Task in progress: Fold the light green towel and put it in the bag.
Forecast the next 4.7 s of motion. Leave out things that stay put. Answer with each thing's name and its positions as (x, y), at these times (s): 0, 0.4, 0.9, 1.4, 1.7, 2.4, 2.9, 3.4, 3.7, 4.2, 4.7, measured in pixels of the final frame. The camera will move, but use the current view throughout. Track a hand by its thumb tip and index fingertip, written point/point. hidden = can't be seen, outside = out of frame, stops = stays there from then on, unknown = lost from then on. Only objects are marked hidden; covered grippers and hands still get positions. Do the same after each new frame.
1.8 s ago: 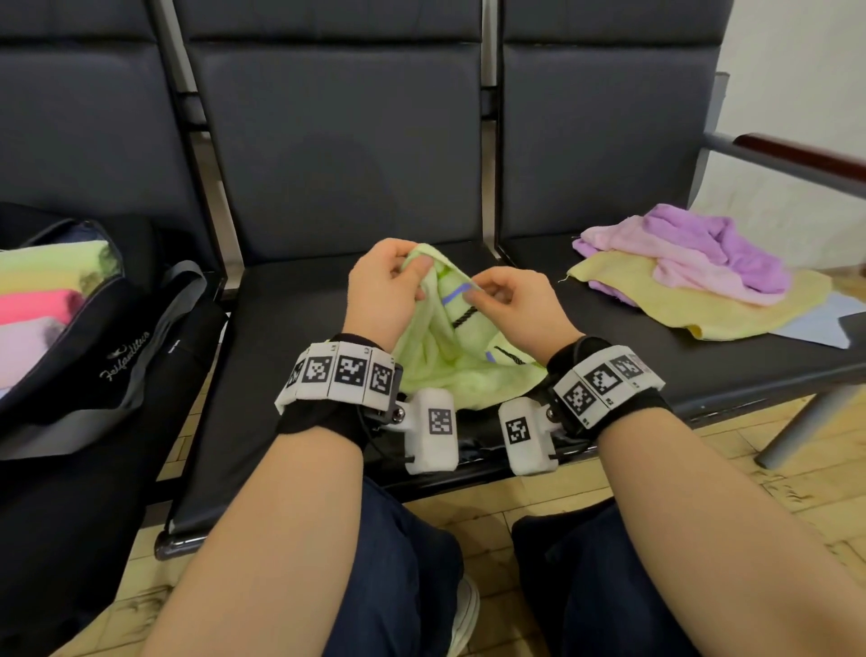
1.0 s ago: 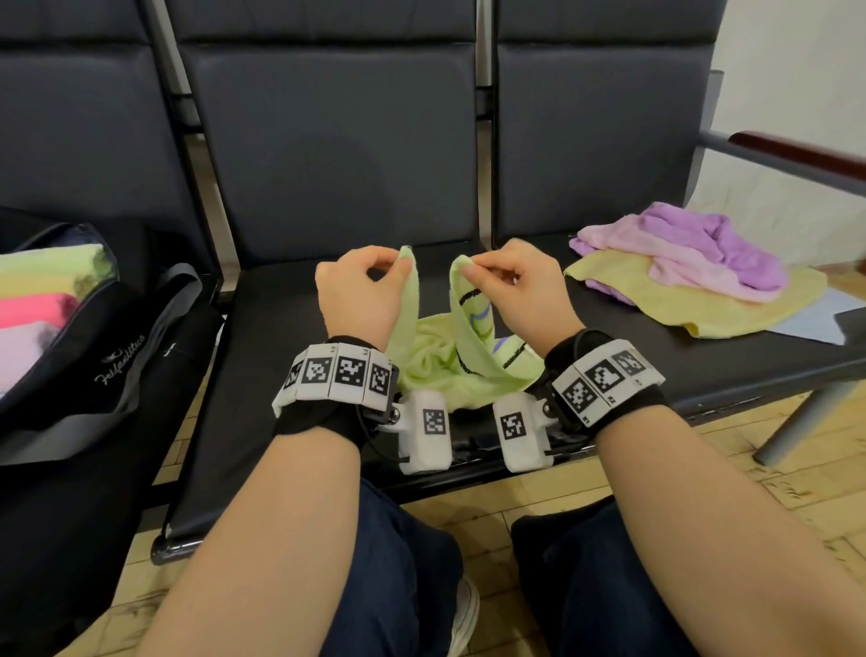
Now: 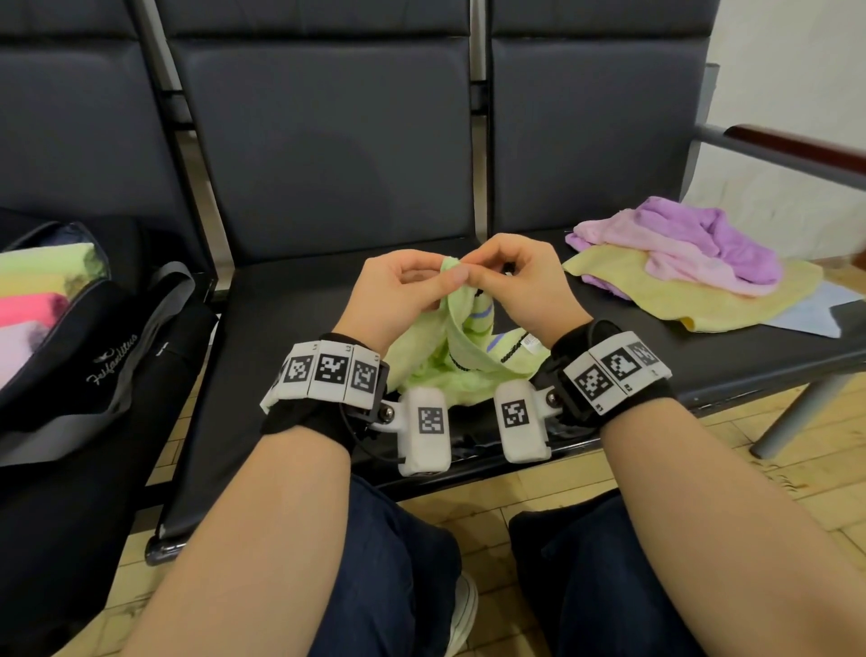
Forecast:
light green striped towel: (457, 345) (449, 344) (444, 339) (432, 321) (432, 318) (429, 338) (429, 337) (425, 339) (432, 334) (487, 209) (475, 261)
left hand: (463, 272)/(460, 264) (444, 281)/(448, 272) (427, 269)/(434, 258) (393, 235)/(394, 223) (330, 223)/(328, 212) (307, 241)/(308, 236) (300, 258)/(299, 250) (291, 259)/(290, 252) (302, 253)/(304, 244) outside outside
right hand: (460, 268)/(461, 267) (461, 276)/(445, 260) (455, 295)/(468, 286) (467, 265)/(468, 270) (529, 259)/(523, 254) (545, 304)/(544, 292) (579, 290)/(572, 280) (559, 288)/(562, 283) (586, 266)/(590, 263) outside outside

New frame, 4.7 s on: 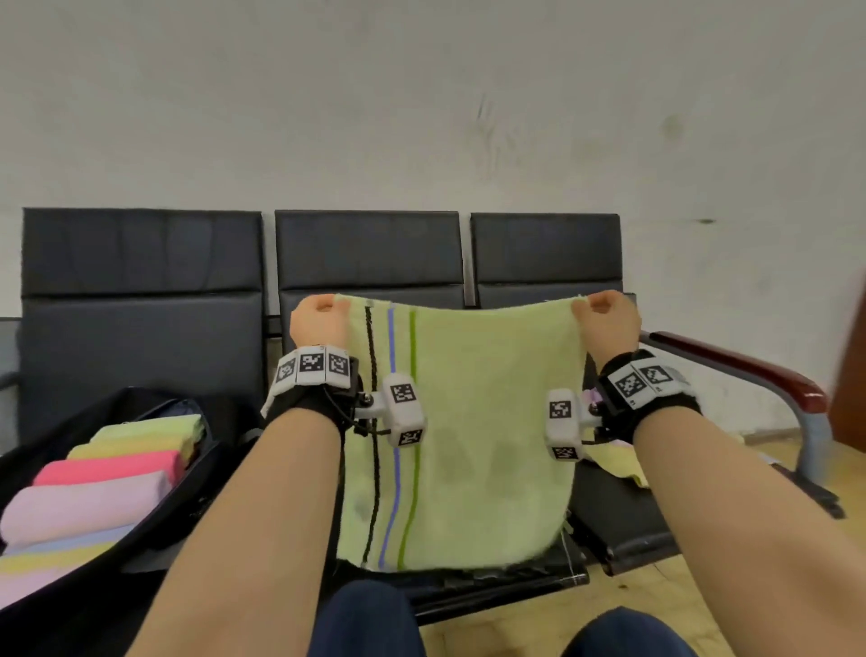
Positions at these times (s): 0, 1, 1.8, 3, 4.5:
light green striped towel: (463, 431) (465, 472) (476, 461) (468, 438) (403, 358)
left hand: (338, 302)/(338, 300) (459, 306)/(451, 306) (486, 328)/(481, 308) (425, 314)/(431, 308) (365, 297)/(370, 289)
right hand: (581, 301)/(582, 305) (500, 310)/(504, 312) (502, 340)/(475, 320) (501, 363)/(498, 359) (445, 320)/(457, 314)

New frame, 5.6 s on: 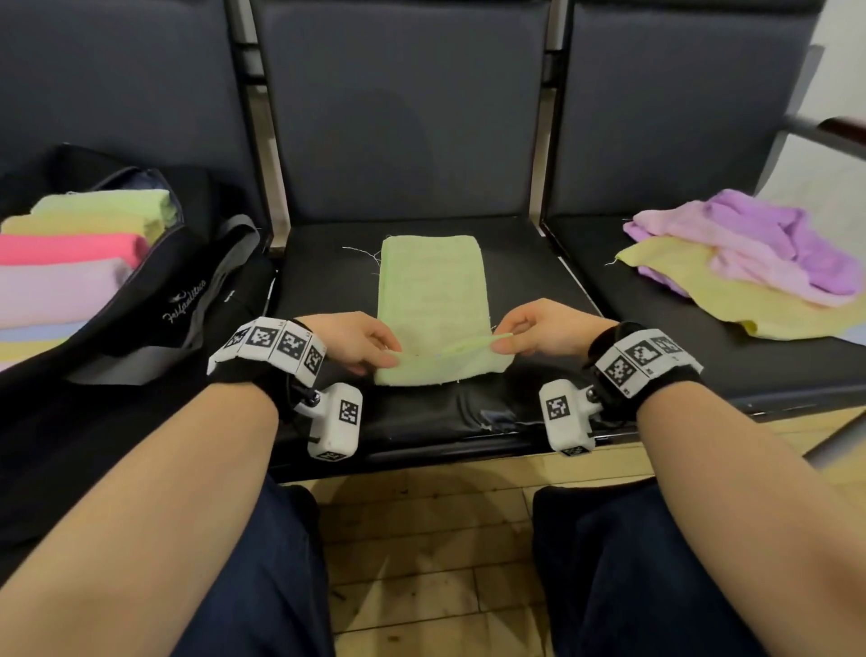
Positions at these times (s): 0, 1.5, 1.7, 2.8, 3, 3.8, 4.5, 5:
light green striped towel: (436, 312) (433, 311) (435, 322) (439, 330) (447, 342) (452, 344) (461, 369) (462, 365)
left hand: (398, 362)/(399, 356) (401, 363)/(410, 353) (404, 350)/(409, 338) (413, 351)/(424, 343) (411, 342)/(424, 343) (411, 384)/(422, 348) (415, 339)/(420, 346) (446, 367)/(429, 353)
right hand: (490, 348)/(494, 346) (491, 354)/(465, 348) (499, 344)/(470, 343) (492, 349)/(476, 338) (490, 332)/(472, 336) (496, 384)/(480, 353) (502, 343)/(486, 354) (495, 365)/(487, 353)

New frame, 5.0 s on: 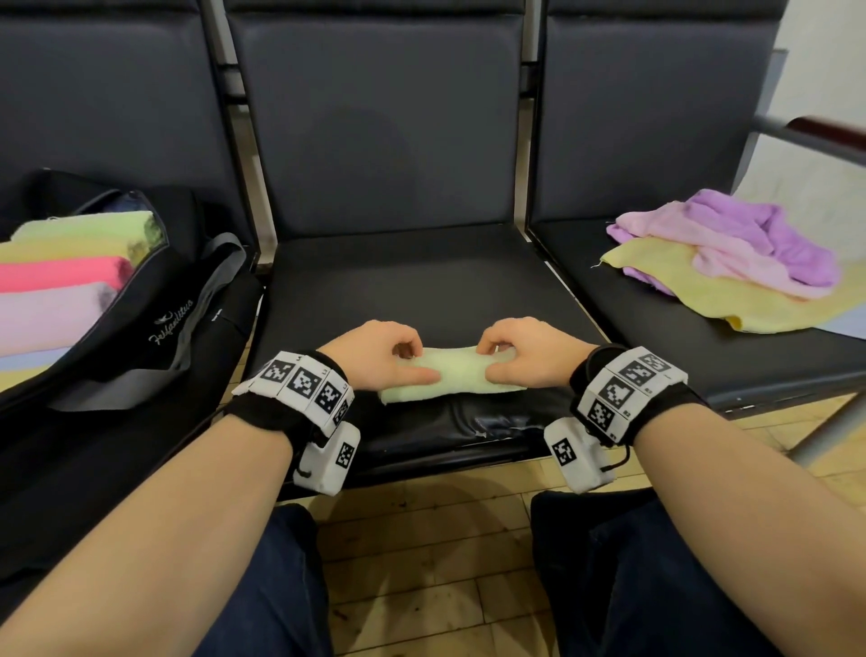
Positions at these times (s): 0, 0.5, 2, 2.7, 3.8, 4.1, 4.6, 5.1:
light green striped towel: (453, 373) (451, 364) (449, 348) (463, 322) (447, 341) (448, 326) (457, 334) (453, 309)
left hand: (438, 375)/(420, 362) (407, 343)/(414, 330) (405, 357)/(408, 317) (407, 302)/(406, 299) (432, 361)/(418, 326) (416, 339)/(404, 293) (415, 372)/(417, 317) (398, 341)/(407, 293)
right hand: (487, 371)/(478, 359) (492, 346)/(481, 341) (476, 362)/(471, 335) (482, 340)/(481, 316) (466, 349)/(455, 314) (484, 356)/(472, 311) (503, 348)/(498, 307) (506, 315)/(505, 295)

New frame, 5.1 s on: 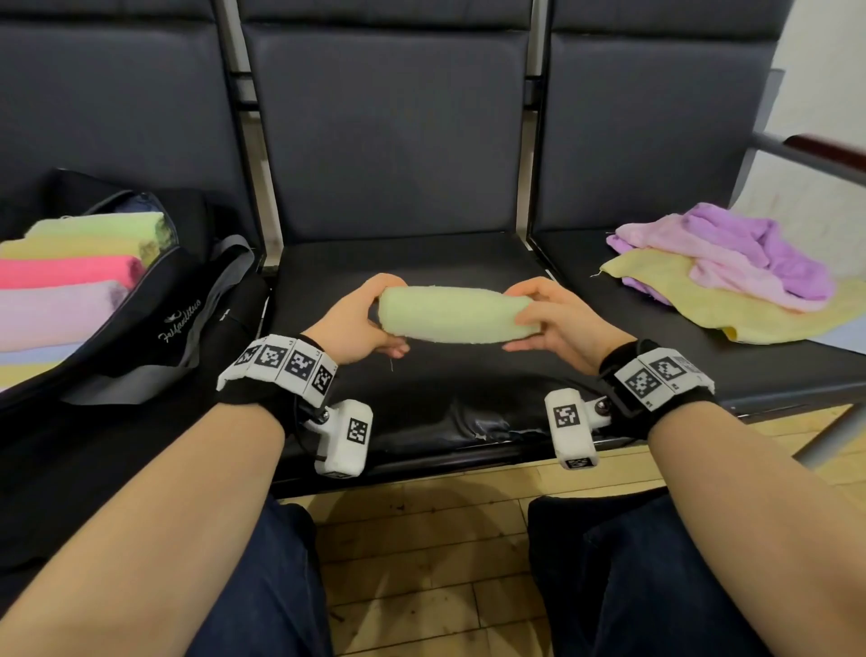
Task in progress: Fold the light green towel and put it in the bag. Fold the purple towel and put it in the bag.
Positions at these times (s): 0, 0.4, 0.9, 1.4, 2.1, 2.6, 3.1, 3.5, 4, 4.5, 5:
light green striped towel: (456, 314) (460, 320) (445, 283) (362, 263) (86, 276) (99, 349) (107, 343) (103, 340) (78, 337) (52, 334) (52, 334)
left hand: (402, 344)/(411, 297) (417, 315)/(412, 289) (391, 283)/(387, 251) (279, 261)/(291, 249) outside outside outside outside (29, 269)/(17, 268) (400, 239)/(384, 233) (637, 216)/(617, 207)
right hand: (507, 320)/(507, 302) (502, 319)/(505, 282) (511, 281)/(498, 258) (411, 257)/(409, 233) (37, 258)/(44, 237) (34, 335)/(44, 307) (62, 332)/(62, 301) (67, 310)/(50, 302) (160, 277)/(143, 278) (486, 247)/(477, 226) (754, 228)/(747, 207)

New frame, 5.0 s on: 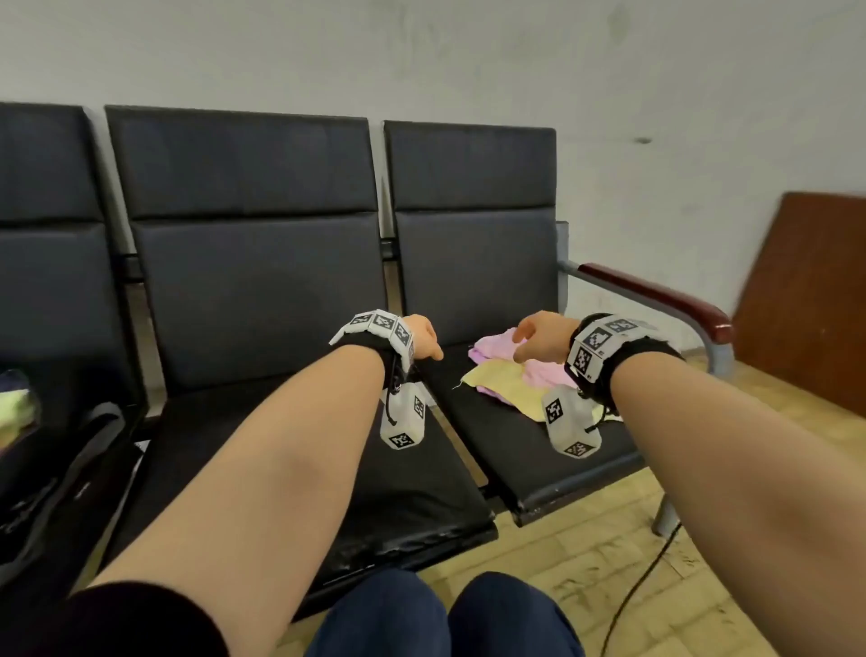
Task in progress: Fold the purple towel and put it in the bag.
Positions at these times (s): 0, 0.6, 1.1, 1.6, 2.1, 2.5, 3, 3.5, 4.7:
purple towel: (554, 342) (554, 342) (558, 344) (543, 325) (507, 302) (450, 327) (377, 376) (445, 391) (429, 416)
left hand: (442, 355)/(432, 346) (513, 363)/(503, 348) (528, 372)/(528, 369) (528, 343)/(512, 319) (488, 291)/(492, 289) (413, 267)/(418, 272) (299, 314)/(300, 329) (354, 359)/(356, 366) (331, 385)/(341, 379)
right hand: (513, 358)/(513, 341) (575, 369)/(577, 359) (560, 359)/(559, 363) (547, 324)/(539, 326) (514, 302)/(512, 287) (451, 324)/(456, 314) (361, 357)/(363, 346) (410, 370)/(404, 367) (403, 412)/(402, 412)

